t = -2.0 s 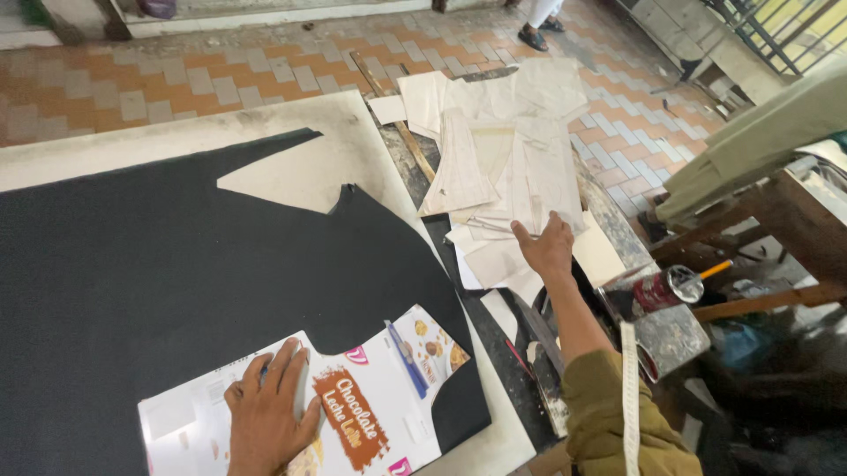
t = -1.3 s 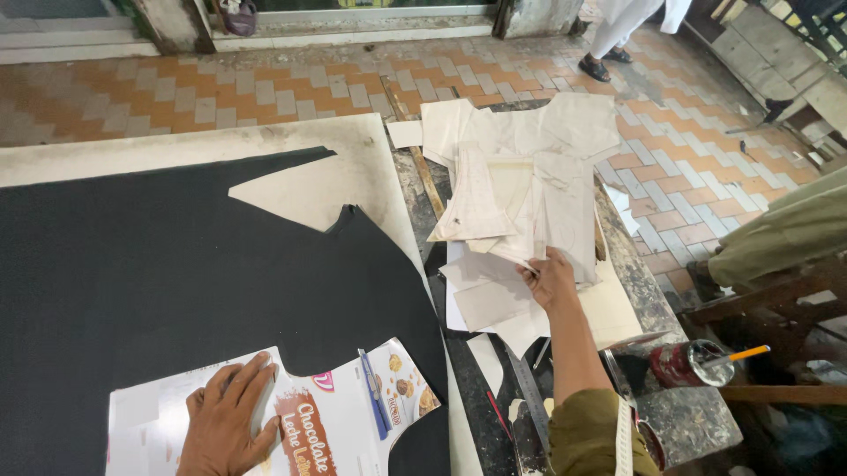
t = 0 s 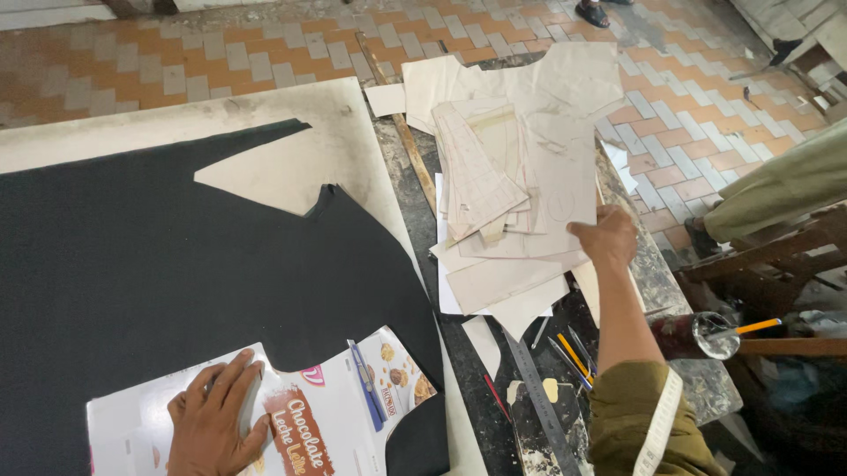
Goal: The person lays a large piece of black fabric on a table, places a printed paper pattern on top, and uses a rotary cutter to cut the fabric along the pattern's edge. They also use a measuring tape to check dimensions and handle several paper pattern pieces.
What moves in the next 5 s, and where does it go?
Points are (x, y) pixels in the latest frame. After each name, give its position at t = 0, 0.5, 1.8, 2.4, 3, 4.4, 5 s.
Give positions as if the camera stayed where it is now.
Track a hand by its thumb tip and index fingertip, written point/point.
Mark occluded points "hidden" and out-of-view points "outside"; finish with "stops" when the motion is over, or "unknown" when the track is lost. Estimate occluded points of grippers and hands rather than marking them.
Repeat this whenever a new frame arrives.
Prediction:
stack of beige paper pattern pieces: (519, 159) (522, 143) (558, 60) (389, 134) (314, 187) (176, 303) (176, 303)
left hand: (261, 418)/(252, 367) (263, 420)/(255, 363) (263, 420)/(254, 367) (261, 421)/(252, 366) (264, 420)/(254, 363) (269, 403)/(268, 371) (300, 466)/(286, 421)
right hand: (569, 229)/(596, 218) (586, 230)/(592, 200) (624, 174)/(637, 130) (447, 254)/(461, 218) (364, 293)/(360, 292) (65, 315)/(73, 251) outside

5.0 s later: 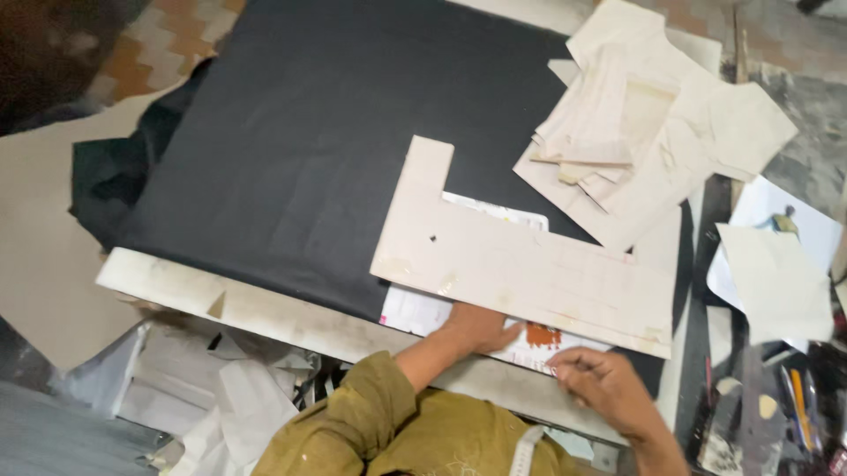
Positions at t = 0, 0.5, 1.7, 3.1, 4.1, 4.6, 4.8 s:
yellow and white measuring tape: (525, 452) (525, 452) (690, 467) (567, 374) (513, 299) (528, 299) (525, 296)
left hand: (521, 329)/(516, 292) (522, 326)/(517, 300) (526, 328)/(519, 299) (490, 350)/(481, 360) (409, 224)/(406, 220) (387, 261)/(380, 265) (382, 262)/(380, 270)
right hand: (559, 374)/(554, 373) outside (666, 463)/(653, 439) (671, 425)/(669, 408) (625, 385)/(614, 383) (683, 343)/(675, 343) (685, 339)/(679, 351)

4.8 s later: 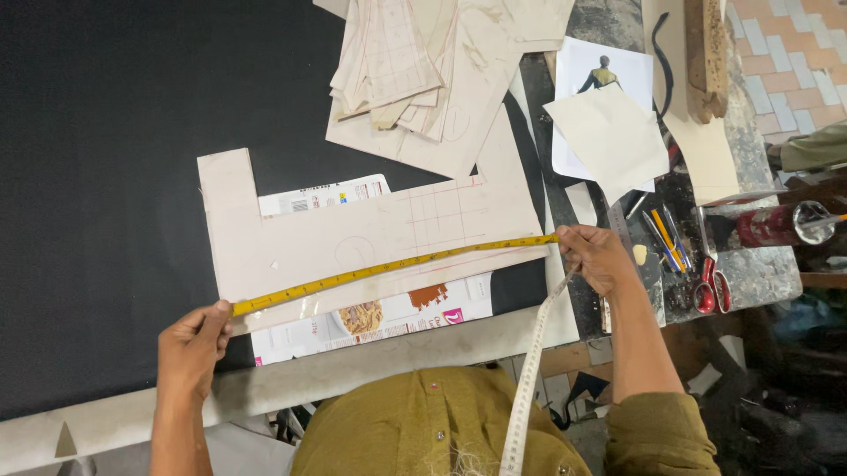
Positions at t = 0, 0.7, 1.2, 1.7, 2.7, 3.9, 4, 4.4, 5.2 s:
yellow and white measuring tape: (397, 264) (402, 280) (407, 279) (407, 278) (409, 278) (403, 287) (406, 286) (402, 288) (421, 366)
left hand: (230, 304)/(237, 310) (228, 321)/(222, 324) (226, 327)/(221, 325) (228, 326)/(224, 325) (221, 330)/(220, 328) (220, 329)/(228, 327) (220, 328)/(228, 326) (219, 327)/(227, 326) (233, 323)/(230, 318)
right hand: (557, 232)/(558, 244) (548, 247)/(547, 252) (557, 247)/(555, 253) (565, 246)/(562, 250) (557, 247)/(558, 254) (550, 237)/(560, 248) (551, 237)/(561, 248) (574, 252)/(573, 259) (541, 243)/(550, 233)

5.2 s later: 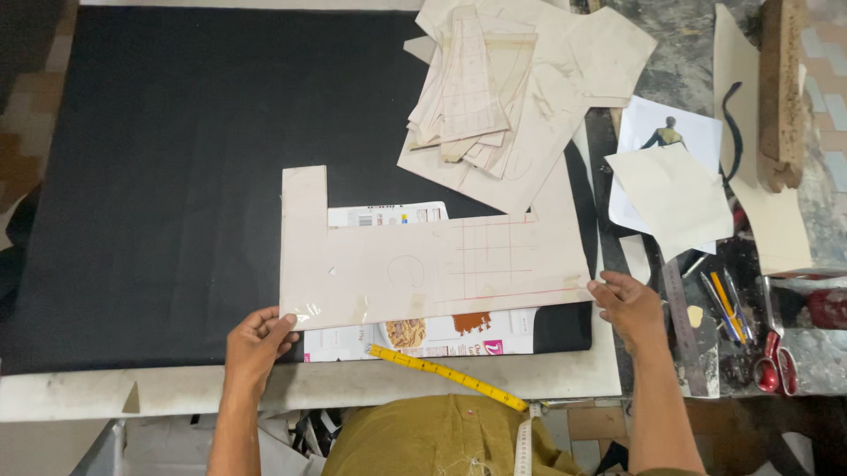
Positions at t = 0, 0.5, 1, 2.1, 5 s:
U-shaped cardboard pattern: (434, 267) (432, 315) (450, 263) (743, 208) (706, 151)
left hand: (290, 318)/(287, 314) (261, 339)/(263, 325) (368, 340)/(367, 290) (414, 294)/(404, 269) (463, 311)/(445, 238)
right hand: (592, 287)/(601, 279) (597, 378)/(583, 334) (568, 355)/(564, 299) (737, 270)/(756, 251) (499, 267)/(507, 246)

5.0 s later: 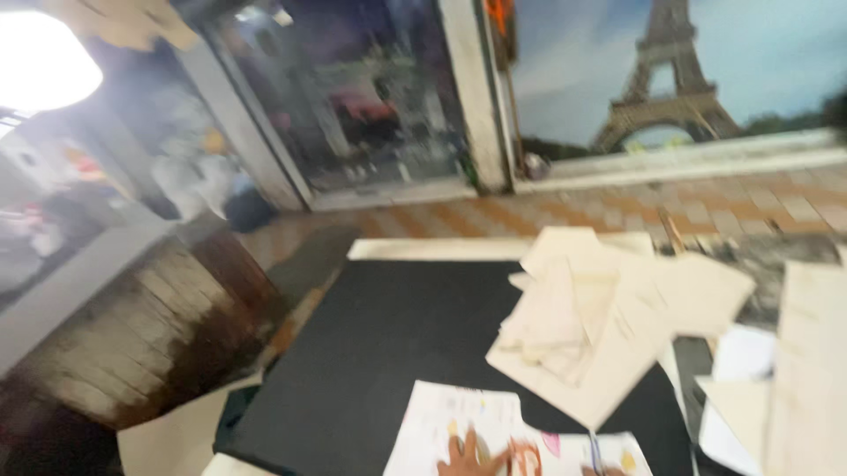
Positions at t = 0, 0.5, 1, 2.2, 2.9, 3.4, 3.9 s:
stack of beige paper pattern pieces: (596, 317) (590, 304) (607, 283) (594, 302) stops
chocolate-box printed bodice pattern: (503, 443) (503, 443) (503, 443) (489, 461) (492, 459) stops
blue pen-shaped cutter: (596, 452) (596, 452) (596, 452) outside outside outside outside
left hand: outside/(513, 423) outside/(507, 444) outside/(505, 438) outside/(507, 442) outside/(507, 445) outside/(505, 440) outside/(450, 424)
right hand: outside/(585, 454) (545, 407)/(534, 364) (584, 364)/(568, 341) outside outside outside outside

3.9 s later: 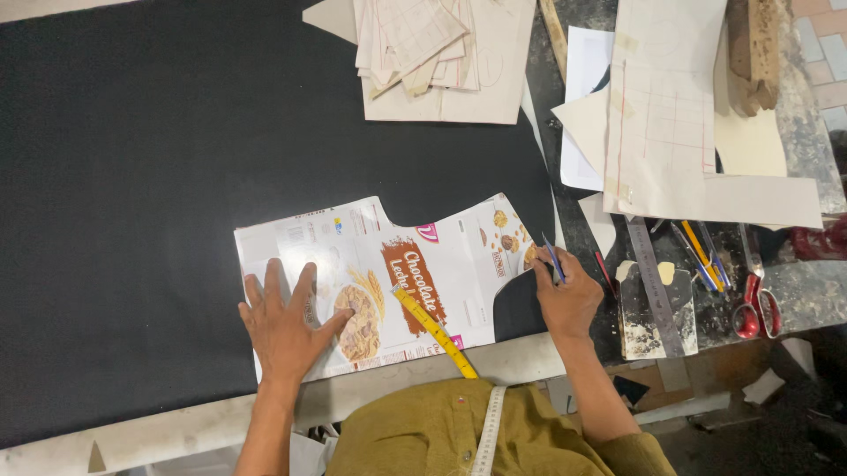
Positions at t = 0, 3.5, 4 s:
chocolate-box printed bodice pattern: (384, 284) (239, 323) hidden
left hand: (350, 316)/(310, 269) outside/(197, 457) outside
right hand: (536, 260)/(548, 249) (275, 254)/(232, 228) unknown

